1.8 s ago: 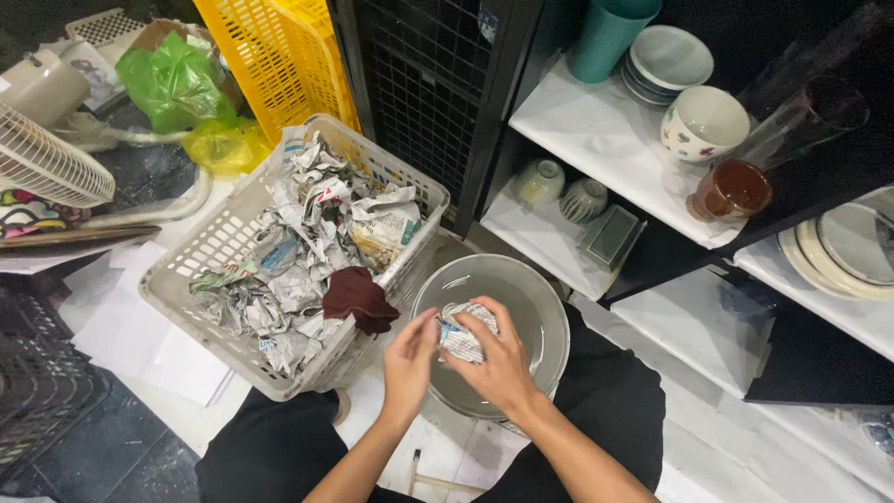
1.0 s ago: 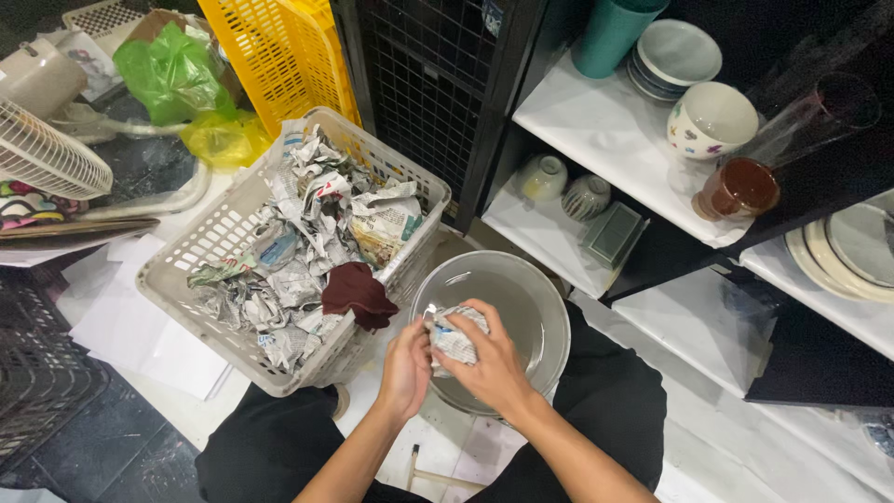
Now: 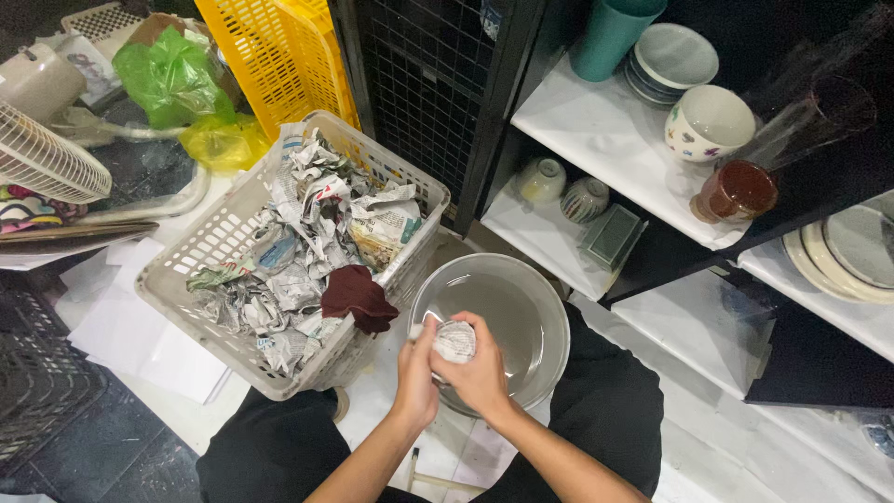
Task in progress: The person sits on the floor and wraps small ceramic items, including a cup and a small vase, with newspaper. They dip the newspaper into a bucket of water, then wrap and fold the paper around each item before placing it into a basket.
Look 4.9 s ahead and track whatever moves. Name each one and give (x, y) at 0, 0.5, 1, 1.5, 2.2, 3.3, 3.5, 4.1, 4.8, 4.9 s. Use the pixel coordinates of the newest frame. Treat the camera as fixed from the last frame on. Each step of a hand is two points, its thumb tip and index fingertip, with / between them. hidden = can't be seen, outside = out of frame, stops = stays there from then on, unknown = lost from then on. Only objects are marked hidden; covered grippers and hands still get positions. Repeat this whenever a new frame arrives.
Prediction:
newspaper-wrapped ball-shaped item: (454, 342) (445, 369) (446, 364) (400, 305) (344, 248) hidden hidden hidden hidden hidden
newspaper sheet with blue headline: hidden hidden hidden hidden hidden hidden (312, 290) (301, 255) (463, 293) (479, 307)
left hand: (426, 324)/(438, 319) (430, 336)/(446, 336) (432, 322)/(454, 329) (376, 277)/(407, 282) (341, 274)/(338, 273) (299, 304)/(297, 294) (303, 322)/(309, 302) (312, 277)/(297, 258) (442, 328)/(427, 273) (457, 348)/(449, 299)
right hand: (431, 352)/(454, 321) (453, 337)/(443, 355) (458, 337)/(466, 352) (408, 328)/(414, 274) (356, 259)/(345, 224) (337, 261)/(322, 255) (344, 271)/(327, 265) (307, 253)/(310, 246) (491, 284)/(480, 275) (502, 295)/(494, 286)

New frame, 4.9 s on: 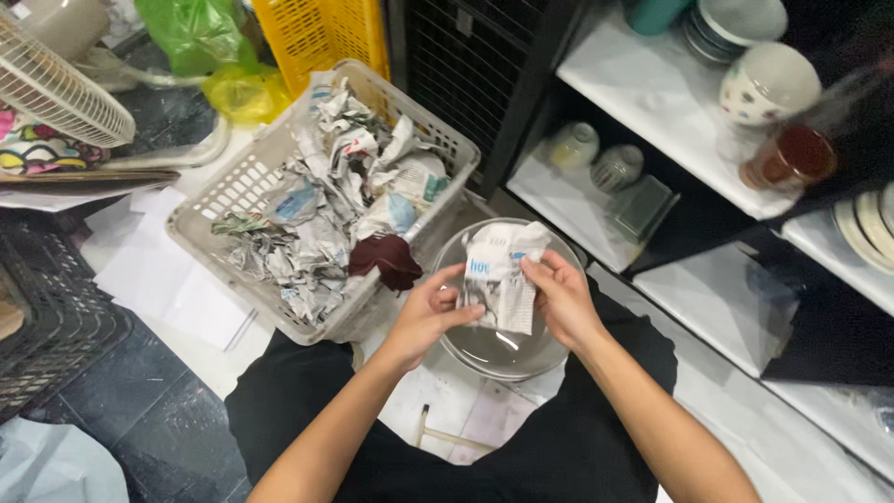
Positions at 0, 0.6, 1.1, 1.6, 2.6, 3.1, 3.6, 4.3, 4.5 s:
newspaper sheet with blue headline: (503, 274) (471, 291) (476, 269) (504, 252) (515, 252) (507, 264) (531, 271) (606, 253) (553, 248)
small brown ceramic cup: (789, 159) (789, 159) (789, 159) (789, 159) (789, 159) (789, 159) (789, 159) (744, 160) (656, 189)
left hand: (480, 313)/(472, 264) (472, 301)/(468, 285) (455, 284)/(451, 264) (425, 289)/(429, 292) (469, 317)/(484, 297) (484, 309)/(480, 297) (514, 311)/(528, 297) (598, 314)/(600, 298) (551, 295)/(559, 267)
right hand: (528, 262)/(519, 254) (468, 321)/(482, 272) (524, 271)/(516, 267) (556, 269)/(555, 265) (563, 272)/(569, 247) (527, 297)/(556, 238) (578, 272)/(607, 237) (735, 187)/(749, 181) (656, 231)/(674, 217)

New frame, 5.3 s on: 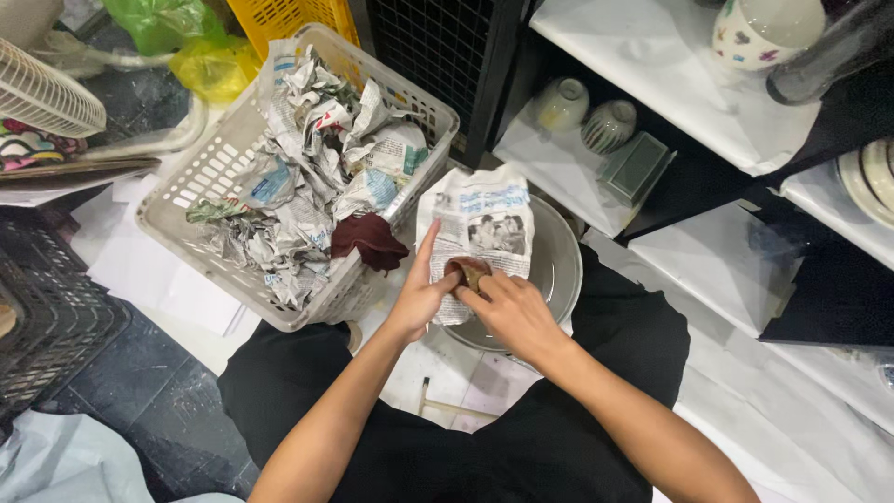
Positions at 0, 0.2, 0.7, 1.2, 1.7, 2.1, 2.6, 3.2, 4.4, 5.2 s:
newspaper sheet with blue headline: (475, 235) (472, 227) (455, 207) (456, 216) (465, 231) (468, 219) (474, 209) (452, 229) (438, 255) (454, 248)
small brown ceramic cup: (468, 272) (460, 274) (440, 261) (443, 267) (455, 282) (454, 273) (466, 260) (456, 282) (452, 270) (463, 260)
left hand: (459, 277)/(439, 218) (447, 280)/(422, 212) (426, 272)/(371, 198) (432, 276)/(379, 202) (439, 282)/(399, 201) (439, 268)/(420, 230) (431, 258)/(444, 256) (441, 288)/(447, 265) (438, 276)/(449, 271) (464, 283)/(465, 263)
right hand: (483, 309)/(463, 290) (472, 298)/(493, 251) (485, 256)/(486, 238) (483, 250)/(476, 248) (466, 260)/(459, 251) (475, 256)/(467, 243) (482, 246)/(474, 236) (468, 262)/(465, 265) (461, 276)/(455, 265) (485, 256)/(475, 257)

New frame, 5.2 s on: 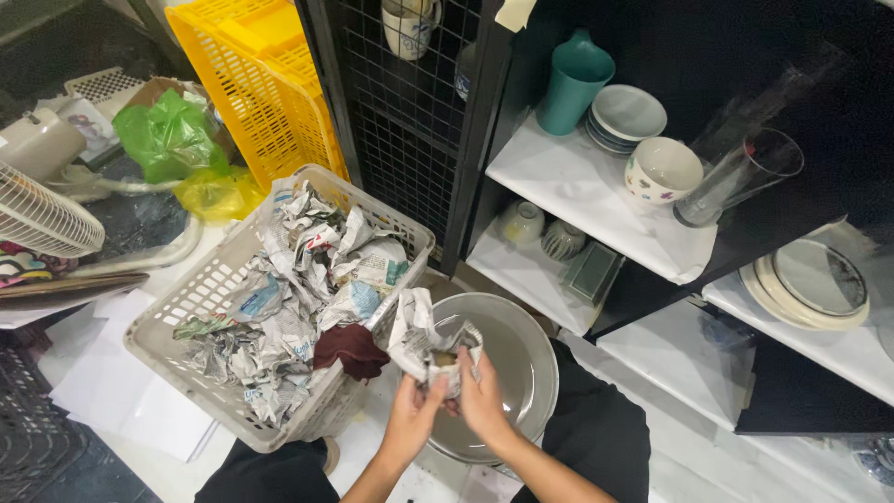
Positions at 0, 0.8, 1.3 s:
left hand: (443, 383)/(444, 363) (413, 367)/(416, 347) (399, 362)/(414, 343)
right hand: (461, 356)/(453, 357) (420, 411)/(440, 342) (433, 380)/(433, 349)

